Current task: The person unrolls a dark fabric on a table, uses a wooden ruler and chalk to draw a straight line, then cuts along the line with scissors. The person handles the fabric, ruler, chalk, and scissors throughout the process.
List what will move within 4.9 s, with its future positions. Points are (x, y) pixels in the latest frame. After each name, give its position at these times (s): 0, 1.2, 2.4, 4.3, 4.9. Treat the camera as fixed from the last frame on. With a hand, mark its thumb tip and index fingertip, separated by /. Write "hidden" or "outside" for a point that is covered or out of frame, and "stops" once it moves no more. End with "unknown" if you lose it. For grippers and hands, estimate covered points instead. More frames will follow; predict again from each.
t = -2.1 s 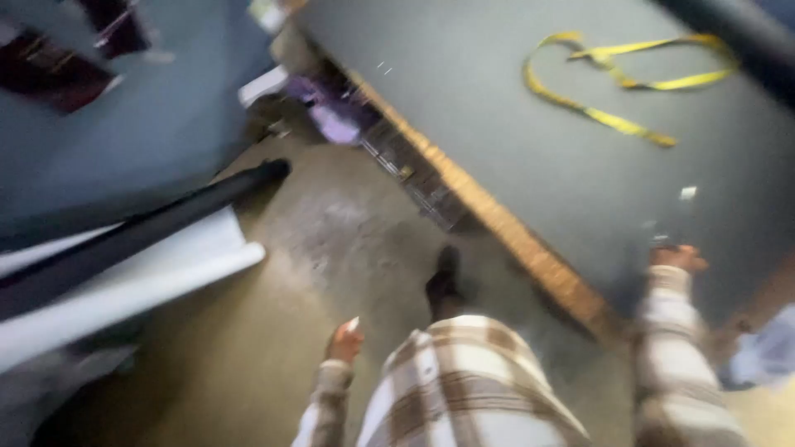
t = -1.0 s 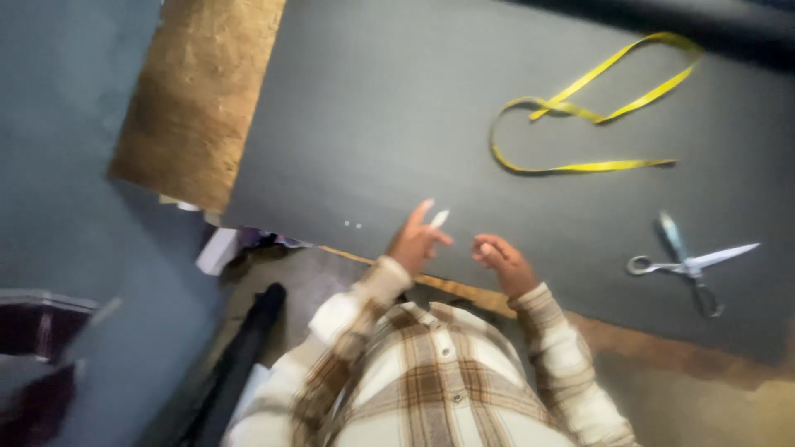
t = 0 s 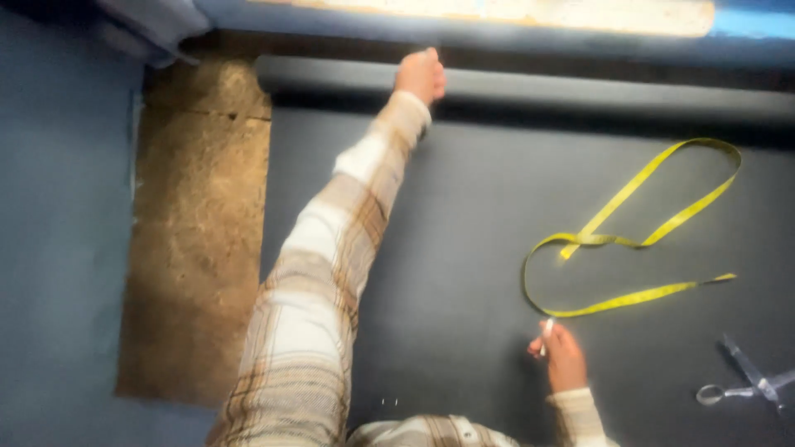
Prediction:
white tailor's chalk: (547, 333) (579, 281) (618, 106) hidden hidden
worn white wooden ruler: (497, 12) (424, 224) (442, 225) stops
long brown wooden ruler: hidden hidden (490, 79) (523, 80) outside
left hand: (427, 64)/(425, 62) (396, 226)/(400, 244) (419, 92)/(408, 62) (474, 97)/(493, 39) outside
right hand: (546, 330)/(538, 330) (559, 276)/(550, 273) (610, 104)/(602, 95) (739, 196)/(734, 192) outside

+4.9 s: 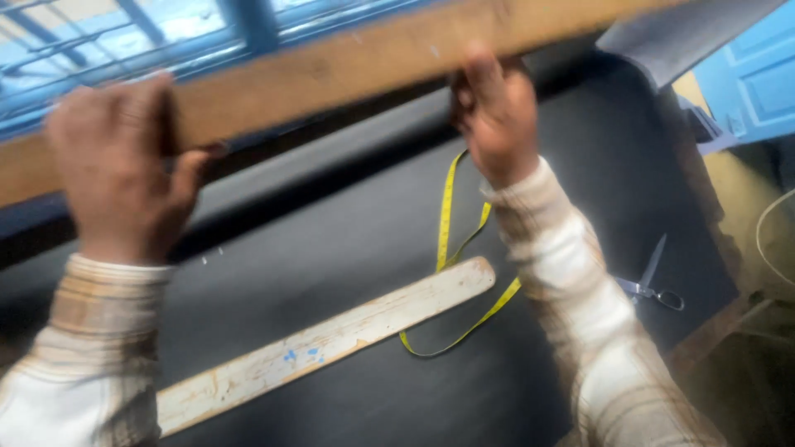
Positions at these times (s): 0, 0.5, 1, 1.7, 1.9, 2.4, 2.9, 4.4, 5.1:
white tailor's chalk: hidden hidden hidden hidden hidden (392, 154) (381, 128) outside outside
worn white wooden ruler: (304, 353) (304, 353) (304, 353) (304, 353) (304, 353) (304, 353) (304, 353) outside outside
long brown wooden ruler: (342, 72) outside outside (294, 62) (283, 66) (191, 95) hidden hidden hidden
dark fabric roll: (342, 155) (342, 155) (342, 155) (342, 155) (342, 155) (313, 157) (268, 150) hidden hidden
left hand: (215, 148)/(164, 79) (74, 14)/outside outside (237, 99)/(217, 85) (208, 102)/(205, 93) (181, 182)/(176, 185) (176, 332)/(162, 325) outside outside

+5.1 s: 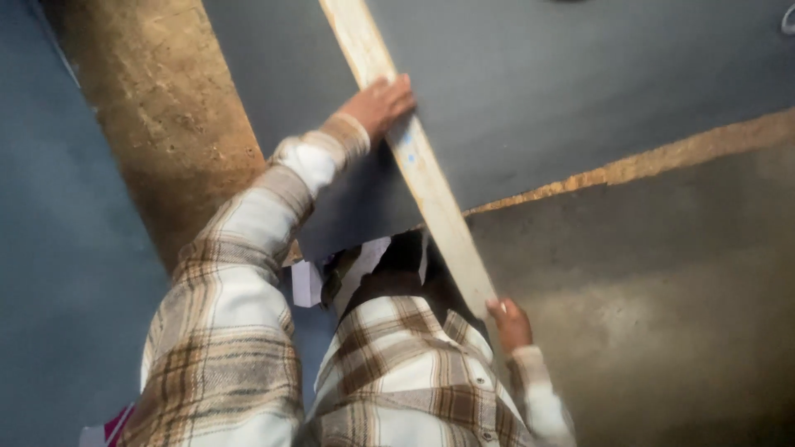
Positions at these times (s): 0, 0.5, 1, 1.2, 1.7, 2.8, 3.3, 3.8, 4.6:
white tailor's chalk: (503, 307) (455, 267) (452, 256) (453, 268) (452, 253) (454, 248) stops
worn white wooden ruler: (404, 134) (368, 83) (367, 63) (380, 78) (374, 57) (377, 53) (380, 54) (379, 54) (392, 109)
left hand: (393, 111)/(413, 97) (373, 87)/(330, 61) (385, 87)/(350, 50) (393, 100)/(362, 63) (386, 79)/(362, 41) (380, 79)/(369, 45) (374, 79)/(373, 51) (376, 79)/(373, 52) (379, 78)/(364, 51)
right hand: (490, 298)/(491, 298) (444, 263)/(440, 265) (444, 251)/(436, 258) (445, 261)/(440, 271) (444, 247)/(435, 255) (445, 243)/(438, 259) (444, 242)/(439, 258) (444, 240)/(439, 255) (441, 236)/(436, 251)

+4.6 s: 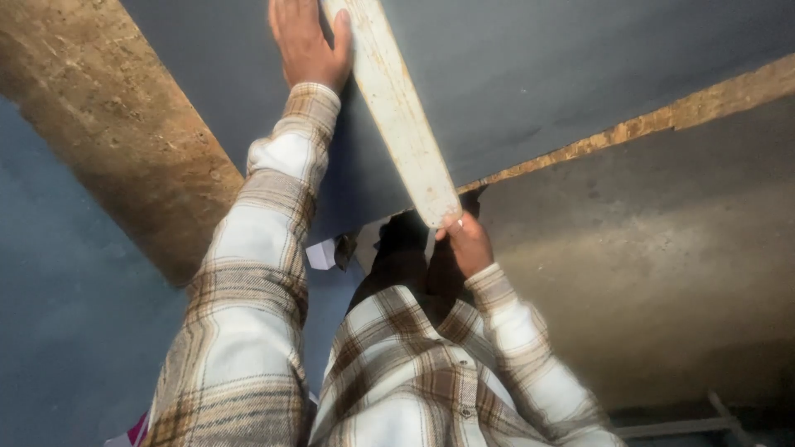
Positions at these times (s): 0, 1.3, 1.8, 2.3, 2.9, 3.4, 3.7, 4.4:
white tailor's chalk: (460, 222) (459, 221) (460, 220) (459, 224) (459, 226) (510, 203) outside outside
worn white wooden ruler: (370, 50) (368, 50) outside outside outside outside outside outside
left hand: (340, 11)/outside (341, 12)/outside (348, 4)/outside outside outside outside outside outside
right hand: (447, 215)/(442, 232) (445, 215)/(438, 226) (447, 215)/(446, 237) (447, 218)/(448, 239) (446, 219)/(447, 239) (504, 205)/(503, 208) outside outside

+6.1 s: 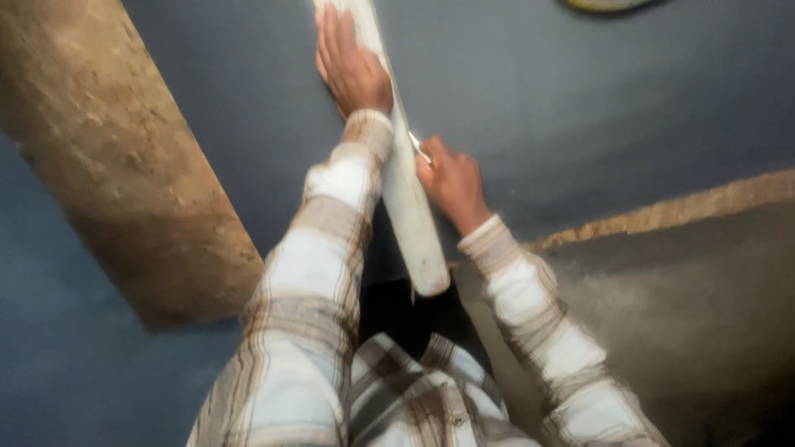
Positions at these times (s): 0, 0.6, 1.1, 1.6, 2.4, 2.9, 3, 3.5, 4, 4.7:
white tailor's chalk: (419, 148) (463, 311) hidden hidden hidden hidden hidden hidden hidden (457, 162)
worn white wooden ruler: (370, 75) (370, 106) (370, 131) (344, 97) (341, 84) (364, 137) (365, 138) (357, 106) (351, 87) (332, 33)
right hand: (421, 159)/(425, 150) (464, 321)/(468, 317) (426, 310)/(421, 310) (430, 314)/(425, 314) (421, 291)/(419, 306) (423, 288)/(417, 290) (422, 288)/(417, 290) (423, 290)/(419, 300) (420, 292)/(417, 300) (476, 181)/(465, 179)

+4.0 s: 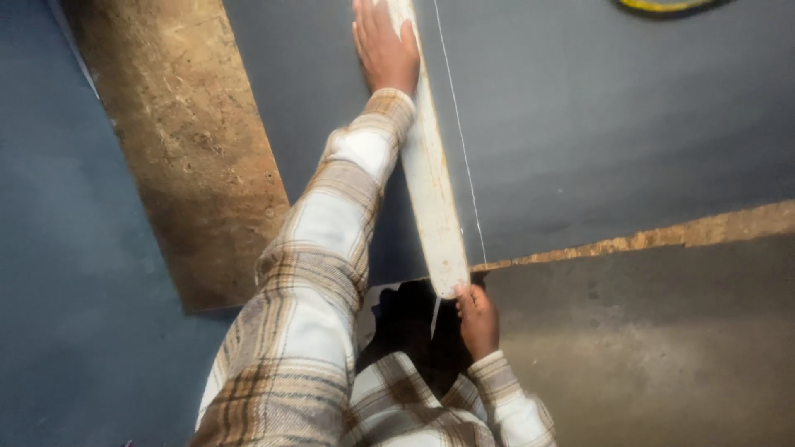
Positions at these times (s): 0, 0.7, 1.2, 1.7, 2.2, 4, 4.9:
white tailor's chalk: hidden (511, 141) outside outside outside hidden (324, 330)
worn white wooden ruler: (410, 75) (398, 27) (402, 23) (395, 13) (390, 6) (413, 142) (190, 140)
left hand: (404, 24)/outside (409, 32)/(398, 4) (412, 32)/outside (411, 31)/outside (406, 28)/outside (412, 44)/(368, 33) (231, 141)/(183, 124)
right hand: (459, 288)/(454, 298) (531, 158)/(518, 159) outside outside outside (452, 309)/(446, 315) (318, 339)/(319, 336)

